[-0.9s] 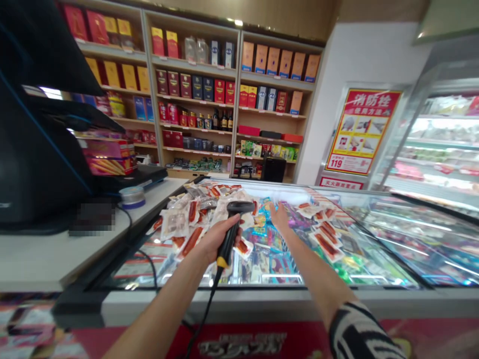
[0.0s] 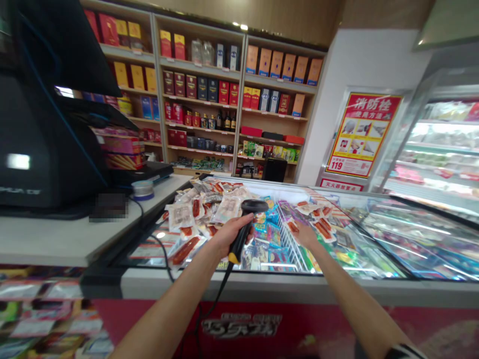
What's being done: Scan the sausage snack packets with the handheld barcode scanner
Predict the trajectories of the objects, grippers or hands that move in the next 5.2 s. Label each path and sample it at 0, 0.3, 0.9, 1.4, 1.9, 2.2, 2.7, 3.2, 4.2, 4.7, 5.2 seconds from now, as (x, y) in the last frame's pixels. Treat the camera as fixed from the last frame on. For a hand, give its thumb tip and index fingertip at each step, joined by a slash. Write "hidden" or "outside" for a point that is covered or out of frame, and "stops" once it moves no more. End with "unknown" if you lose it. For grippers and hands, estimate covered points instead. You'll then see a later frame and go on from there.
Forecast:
black and yellow barcode scanner: (244, 227) (242, 227) (240, 226) (243, 224) (242, 223) (243, 221) (240, 221) (229, 217) (249, 223) (230, 223) (235, 226)
red sausage packet: (293, 228) (276, 225) (275, 224) (283, 208) (286, 205) (286, 204) (286, 202) (266, 201) hidden hidden hidden
red sausage packet: (323, 230) (323, 230) (323, 230) (323, 230) (323, 230) (323, 230) (323, 230) (323, 230) (312, 225) (276, 210) (278, 209)
left hand: (252, 215)/(255, 223) (250, 215)/(253, 222) (248, 214)/(251, 222) (252, 214)/(255, 222) (251, 212)/(254, 221) (253, 212)/(253, 221) (251, 211)/(251, 219) (238, 206)/(239, 214) (257, 213)/(259, 221) (240, 212)/(241, 220) (246, 215)/(246, 225)
right hand: (292, 230)/(292, 223) (280, 218)/(282, 226) (274, 227)/(275, 214) (281, 215)/(279, 203) (283, 212)/(281, 200) (283, 211)/(282, 199) (284, 210)/(283, 198) (266, 207)/(267, 201) (308, 229)/(309, 219) (276, 214)/(274, 201) (279, 214)/(277, 201)

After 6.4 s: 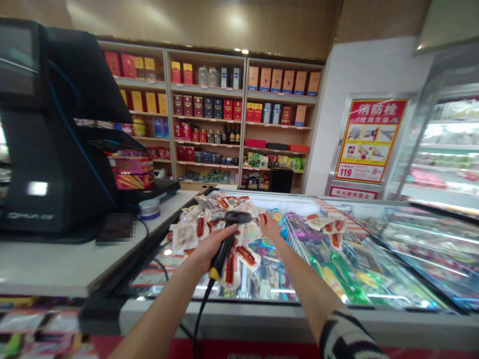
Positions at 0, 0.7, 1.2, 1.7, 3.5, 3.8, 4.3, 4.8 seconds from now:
black and yellow barcode scanner: (227, 240) (253, 236) (247, 241) (246, 244) (236, 239) (235, 240) (248, 233) (251, 236)
pale snack packet with yellow label: (320, 222) (320, 222) (315, 221) (310, 234) (283, 215) (260, 224) (271, 247) (271, 247)
left hand: (235, 226)/(237, 235) (261, 224)/(262, 233) (256, 228)/(257, 237) (256, 230)/(258, 239) (245, 223)/(247, 233) (244, 225)/(245, 234) (256, 221)/(257, 229) (258, 224)/(260, 232)
right hand: (260, 219)/(264, 213) (316, 224)/(318, 220) (317, 226)/(319, 223) (310, 233)/(316, 239) (291, 218)/(288, 216) (272, 218)/(270, 220) (310, 215)/(312, 215) (313, 223)/(310, 221)

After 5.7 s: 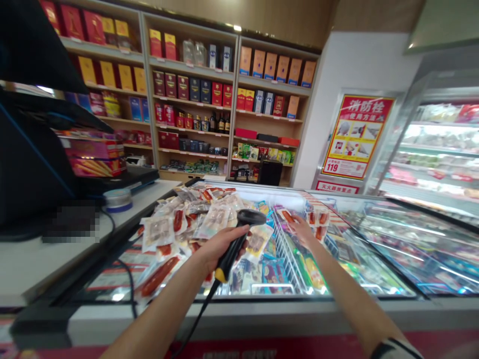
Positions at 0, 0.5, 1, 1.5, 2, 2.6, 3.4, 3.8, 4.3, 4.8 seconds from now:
black and yellow barcode scanner: (237, 241) (237, 244) (236, 245) (234, 246) (233, 248) (229, 245) (229, 240) (231, 235) (212, 235) (241, 234)
red sausage packet: (287, 216) (285, 223) (276, 234) (272, 239) (275, 239) (284, 217) (280, 213) (281, 211) (265, 222) hidden
left hand: (248, 227)/(249, 236) (249, 229)/(252, 238) (248, 230)/(251, 239) (248, 231)/(251, 240) (246, 231)/(249, 241) (244, 229)/(246, 238) (243, 224)/(244, 233) (245, 220)/(245, 230) (224, 218)/(226, 226) (253, 221)/(252, 229)
right hand: (289, 222)/(288, 216) (284, 230)/(289, 218) (273, 226)/(273, 233) (274, 246)/(271, 238) (274, 243)/(280, 240) (285, 223)/(281, 211) (282, 220)/(278, 207) (282, 219)/(278, 206) (265, 218)/(267, 222) (315, 229)/(322, 227)

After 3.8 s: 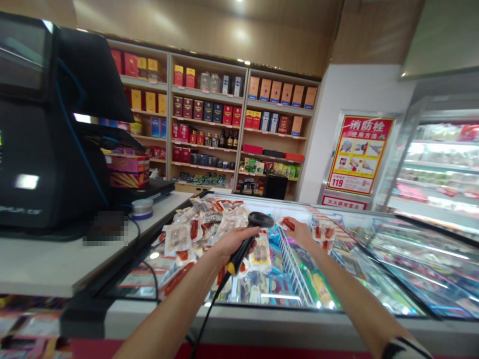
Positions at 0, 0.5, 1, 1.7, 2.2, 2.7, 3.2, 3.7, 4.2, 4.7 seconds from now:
black and yellow barcode scanner: (246, 240) (230, 240) (254, 241) (238, 249) (236, 249) (236, 244) (232, 241) (244, 239) (247, 246) (245, 253)
red sausage packet: (288, 223) (273, 234) hidden hidden hidden hidden hidden hidden hidden hidden
red sausage packet: (326, 246) (326, 246) (326, 245) (287, 231) (285, 228) (282, 227) (270, 233) hidden hidden hidden
red sausage packet: (318, 232) (318, 232) (318, 232) (318, 232) (318, 232) (318, 232) (318, 232) (307, 228) (296, 241) (287, 233)
left hand: (259, 228)/(258, 237) (240, 226)/(241, 233) (265, 229)/(264, 237) (252, 238)/(250, 245) (250, 235)/(249, 244) (250, 230)/(250, 238) (243, 228)/(243, 235) (254, 228)/(252, 235) (259, 235)/(258, 242) (259, 240)/(257, 248)
right hand: (290, 231)/(285, 218) (273, 230)/(275, 235) (321, 242)/(329, 241) (286, 235)/(286, 227) (285, 231)/(284, 223) (283, 230)/(282, 223) (269, 225)/(268, 225) (304, 230)/(304, 229) (296, 243)/(296, 241) (285, 235)/(285, 228)

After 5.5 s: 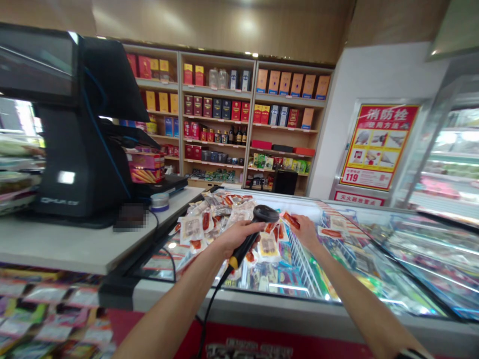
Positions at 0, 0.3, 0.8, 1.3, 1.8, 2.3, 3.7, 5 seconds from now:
black and yellow barcode scanner: (251, 235) (247, 233) (243, 228) (247, 228) (250, 232) (242, 241) (236, 230) (253, 244)
red sausage packet: (291, 220) (287, 218) (283, 215) hidden hidden hidden hidden hidden
red sausage packet: (332, 233) (332, 233) (332, 233) (332, 233) (317, 235) (290, 222) (262, 220) hidden
left hand: (263, 225)/(262, 232) (259, 220)/(258, 228) (254, 215)/(254, 223) (258, 218)/(256, 224) (261, 221)/(258, 228) (255, 228)/(252, 236) (248, 218)/(246, 226) (266, 231)/(265, 237)
right hand: (292, 224)/(291, 219) (288, 222)/(288, 217) (282, 218)/(283, 217) (311, 218)/(314, 217) (316, 238)/(318, 237) (292, 227)/(291, 219) (268, 213)/(270, 214) (305, 237)/(310, 222)

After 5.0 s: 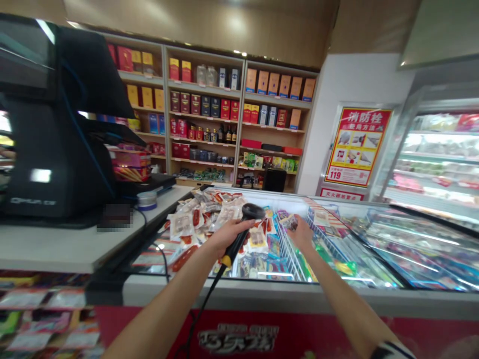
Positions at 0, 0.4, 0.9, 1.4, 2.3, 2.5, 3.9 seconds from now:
black and yellow barcode scanner: (241, 234) (244, 233) (233, 229) (249, 226) (248, 231) (240, 236) (253, 226)
small dark snack packet: (291, 223) (281, 214) (278, 213) hidden hidden hidden hidden
pale snack packet: (322, 216) (322, 216) (322, 216) (322, 216) (303, 226) (297, 224) (280, 217)
left hand: (253, 222)/(253, 229) (256, 222)/(256, 230) (245, 215)/(244, 223) (258, 215)/(256, 223) (260, 220)/(258, 227) (252, 224)/(251, 232) (259, 213)/(262, 223)
right hand: (291, 229)/(295, 216) (281, 219)/(283, 206) (278, 217)/(284, 207) (293, 215)/(297, 212) (304, 223)/(309, 224) (297, 224)/(303, 218) (279, 223)/(280, 219)

